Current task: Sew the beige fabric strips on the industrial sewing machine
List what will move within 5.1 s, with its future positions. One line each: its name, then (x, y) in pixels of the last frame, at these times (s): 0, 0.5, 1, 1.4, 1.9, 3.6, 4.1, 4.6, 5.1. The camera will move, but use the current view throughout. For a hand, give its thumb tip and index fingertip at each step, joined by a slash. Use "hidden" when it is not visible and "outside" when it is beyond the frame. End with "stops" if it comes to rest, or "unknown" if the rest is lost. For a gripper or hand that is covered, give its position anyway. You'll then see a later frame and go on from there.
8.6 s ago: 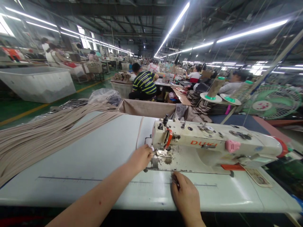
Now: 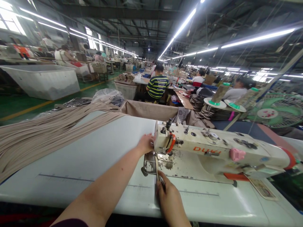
beige fabric strip: hidden (154, 136) (145, 131) (133, 133) (124, 137) hidden hidden hidden hidden
beige fabric strip: (158, 170) (157, 169) (159, 170) (155, 165) (138, 155) (157, 163) (158, 168) stops
small dark thread snips: (162, 183) (162, 180) (167, 180) (144, 171) (136, 164) hidden hidden (155, 190) (154, 192)
right hand: (159, 180)/(157, 170) (159, 178)/(157, 169) (162, 175)/(160, 171) (146, 167)/(142, 172) (137, 160)/(134, 168) (160, 185)/(157, 169) (155, 192)/(158, 174) (154, 193)/(158, 176) (153, 195)/(157, 179)

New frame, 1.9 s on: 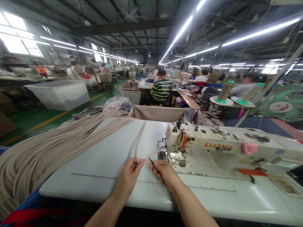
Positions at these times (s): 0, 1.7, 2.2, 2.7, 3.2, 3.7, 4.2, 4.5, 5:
beige fabric strip: (153, 154) (171, 162) (172, 166) (172, 168) (171, 168) (173, 183) (174, 177) (172, 171) (170, 160)
small dark thread snips: (152, 162) hidden hidden (172, 187) (171, 189) (187, 184) (191, 185) (191, 183) (194, 184)
right hand: (153, 158)/(150, 166) (176, 183)/(171, 168) (172, 189)/(173, 172) (171, 190)/(173, 174) (170, 192)/(172, 177) (187, 188)/(184, 174) (194, 191)/(190, 177) (196, 189)/(190, 175) (194, 184)/(190, 173)

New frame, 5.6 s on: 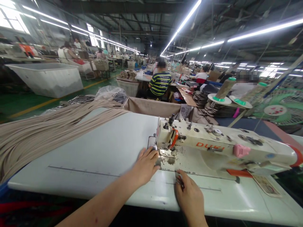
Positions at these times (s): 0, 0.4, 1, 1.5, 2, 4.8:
beige fabric strip: (158, 151) (158, 145) (153, 126) (147, 128) (145, 130) hidden
left hand: (159, 166)/(160, 154) (155, 158)/(159, 152) (158, 148)/(161, 146) (156, 150)/(156, 150) (154, 153)/(155, 154) unknown

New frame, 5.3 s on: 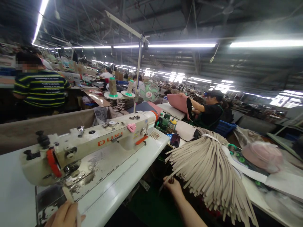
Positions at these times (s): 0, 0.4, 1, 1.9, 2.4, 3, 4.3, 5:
beige fabric strip: hidden hidden (78, 215) (80, 221) (81, 219) (74, 203) (63, 185) (58, 175)
beige fabric strip: (169, 179) (164, 183) (158, 175) (130, 185) (124, 188) (108, 200) (99, 198) (71, 206)
right hand: (165, 174)/(168, 177) (170, 166)/(169, 170) (165, 163)/(162, 167) (126, 188)/(124, 191) (119, 199)/(115, 201) (110, 222)/(115, 226) (99, 219)/(106, 225) (77, 219)/(74, 202)

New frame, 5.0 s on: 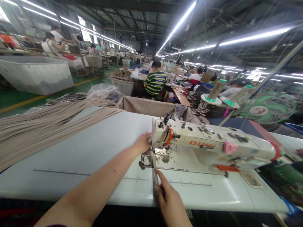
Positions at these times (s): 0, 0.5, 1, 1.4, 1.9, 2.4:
beige fabric strip: (151, 143) (152, 137) (152, 132) (152, 129) (149, 124) (133, 128)
beige fabric strip: (155, 172) (155, 167) (155, 166) (154, 164) stops
small dark thread snips: (162, 189) (160, 180) (159, 179) (157, 176) (161, 176) (142, 167)
right hand: (157, 185)/(156, 170) (156, 178)/(155, 167) (157, 178)/(155, 167) (156, 176)/(154, 166) (159, 173)/(158, 165) (145, 169)/(139, 172)

